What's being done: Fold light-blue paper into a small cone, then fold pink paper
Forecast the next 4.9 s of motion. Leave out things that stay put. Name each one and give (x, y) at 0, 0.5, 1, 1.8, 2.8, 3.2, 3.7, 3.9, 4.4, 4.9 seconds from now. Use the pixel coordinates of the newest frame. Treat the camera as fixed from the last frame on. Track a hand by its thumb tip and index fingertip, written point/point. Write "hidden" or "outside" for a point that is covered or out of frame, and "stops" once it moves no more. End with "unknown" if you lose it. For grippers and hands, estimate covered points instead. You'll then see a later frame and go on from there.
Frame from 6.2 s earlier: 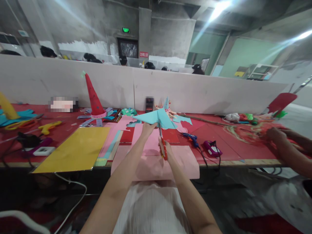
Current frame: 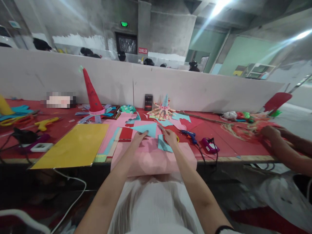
light-blue paper triangle: (148, 129) (151, 134) (150, 134) (151, 135) (151, 133) (151, 135) (151, 134) (152, 134) (147, 128) (157, 127)
left hand: (146, 134)/(146, 133) (146, 129)/(148, 132) (148, 131)/(146, 131) (147, 130)/(146, 130) (148, 132)/(146, 131) (150, 134)/(147, 133) (137, 126)/(143, 127) (135, 125)/(143, 126) (134, 127)/(138, 124) (146, 130)/(147, 125)
right hand: (163, 130)/(162, 132) (158, 137)/(155, 133) (160, 135)/(158, 131) (157, 135)/(156, 136) (163, 131)/(157, 136) (158, 134)/(160, 137) (159, 133)/(160, 136) (159, 134)/(159, 135) (157, 135)/(158, 129) (159, 133)/(159, 133)

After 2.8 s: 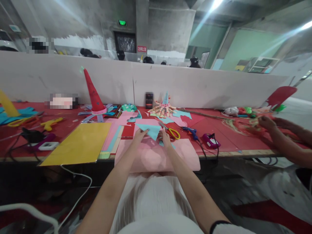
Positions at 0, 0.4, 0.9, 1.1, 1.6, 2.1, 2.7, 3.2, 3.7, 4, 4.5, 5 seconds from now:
light-blue paper triangle: (152, 131) (152, 132) (152, 131) (153, 131) (147, 125) (158, 125) (163, 127) (165, 127) (166, 126) stops
left hand: (149, 129)/(147, 128) (151, 131)/(148, 130) (138, 123)/(144, 125) (136, 123)/(144, 123) (135, 124)/(139, 121) (147, 128)/(148, 123) (153, 133)/(154, 130) (154, 134)/(154, 134) (153, 132)/(154, 135) (152, 133)/(153, 134) (154, 135)/(152, 135) (154, 136)/(153, 138)
right hand: (163, 128)/(158, 133) (159, 131)/(161, 134) (159, 130)/(161, 133) (159, 130)/(160, 132) (158, 132)/(159, 127) (160, 130)/(159, 130) (159, 130)/(160, 131) (161, 129)/(163, 129) (163, 128)/(165, 130) stops

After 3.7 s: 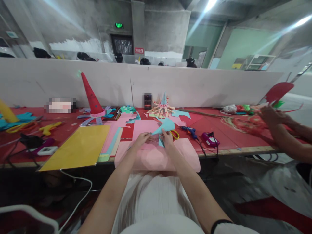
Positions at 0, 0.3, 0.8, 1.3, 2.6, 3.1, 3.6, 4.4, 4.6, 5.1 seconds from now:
light-blue paper triangle: (165, 126) (165, 126) (165, 127) (166, 127) (167, 127) (168, 127) (169, 127) (169, 127) (166, 124) (162, 118)
left hand: (152, 132)/(153, 136) (151, 134)/(153, 134) (153, 135)/(151, 136) (153, 137)/(153, 139) (153, 137)/(153, 139) (153, 138)/(154, 138) (153, 139)/(155, 137) (152, 139)/(157, 134) (152, 134)/(154, 134) (156, 133)/(157, 134)

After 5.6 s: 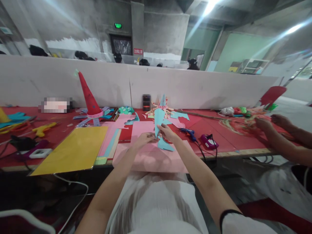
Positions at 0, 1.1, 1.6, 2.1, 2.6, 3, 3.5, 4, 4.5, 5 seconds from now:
light-blue paper triangle: (159, 118) (162, 121) (163, 122) (163, 122) (163, 122) (163, 122) (160, 124) (159, 127) (158, 129) (157, 130)
right hand: (157, 126)/(157, 127) (159, 125)/(158, 127) (157, 126)/(160, 128) (157, 127)/(157, 128) (158, 128)/(157, 128) (158, 128)/(157, 129) (155, 131)/(154, 131) (153, 134)/(154, 136) stops

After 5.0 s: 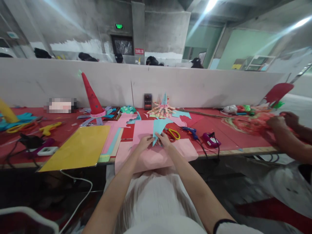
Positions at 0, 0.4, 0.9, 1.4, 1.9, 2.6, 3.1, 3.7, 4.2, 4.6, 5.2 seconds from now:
light-blue paper triangle: (158, 128) (158, 128) (156, 130) (157, 130) (157, 130) (158, 129) (151, 131) (147, 131) stops
red and yellow scissors: (171, 133) (171, 133) (171, 133) (171, 133) (171, 133) (171, 133) (171, 133) (166, 131) (166, 131) (168, 123) (162, 126)
left hand: (155, 137)/(155, 140) (155, 137)/(153, 141) (154, 136)/(152, 139) (155, 135)/(153, 139) (154, 135)/(152, 137) (149, 132)/(146, 129) (151, 133)/(150, 131) (149, 133)/(148, 132) stops
right hand: (155, 133)/(157, 136) (155, 132)/(157, 137) (155, 133)/(157, 136) (156, 132)/(157, 134) (156, 132)/(158, 135) (163, 128)/(165, 131) (156, 133)/(159, 134) (170, 134)/(168, 132) (168, 133)/(171, 130) (166, 127)/(169, 127) (155, 128)/(162, 128)

